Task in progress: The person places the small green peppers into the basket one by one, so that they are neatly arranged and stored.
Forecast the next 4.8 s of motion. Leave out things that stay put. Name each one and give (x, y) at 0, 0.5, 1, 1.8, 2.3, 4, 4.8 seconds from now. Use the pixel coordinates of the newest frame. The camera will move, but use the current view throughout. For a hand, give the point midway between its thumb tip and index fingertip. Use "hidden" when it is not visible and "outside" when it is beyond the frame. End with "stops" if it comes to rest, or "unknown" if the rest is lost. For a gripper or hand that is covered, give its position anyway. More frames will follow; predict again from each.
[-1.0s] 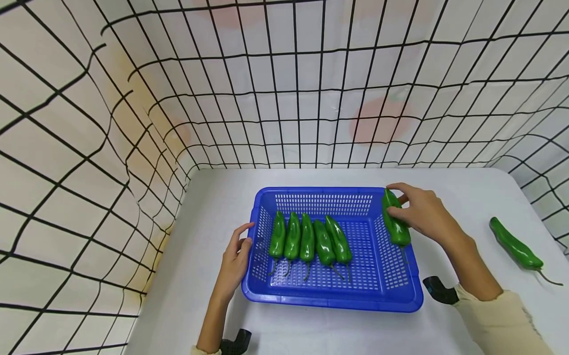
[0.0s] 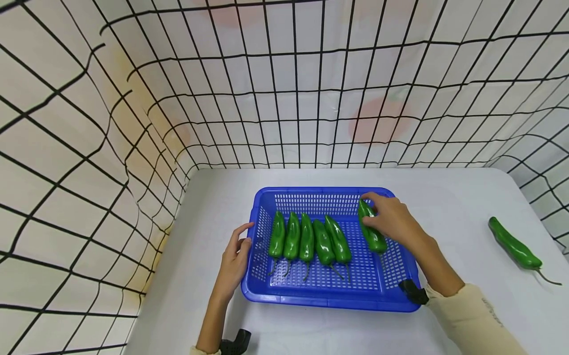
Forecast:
small green pepper: (372, 228) (362, 237) (354, 239) (350, 244) stops
right hand: (366, 208) (354, 217) (345, 221) (342, 221) (351, 210) unknown

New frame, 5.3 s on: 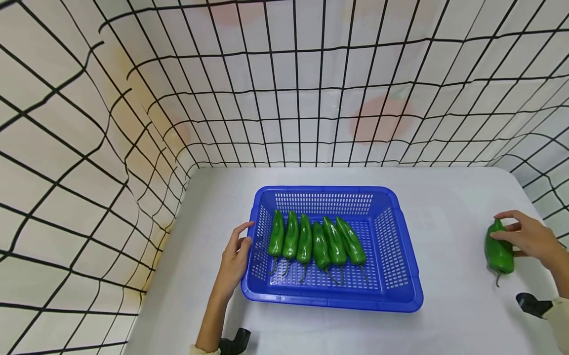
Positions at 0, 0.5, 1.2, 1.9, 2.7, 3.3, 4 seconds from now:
small green pepper: (499, 248) (487, 238) (466, 224) (438, 215) (409, 209) (390, 217) (375, 233)
right hand: (499, 225) (486, 216) (464, 201) (434, 192) (403, 186) (381, 196) (364, 214)

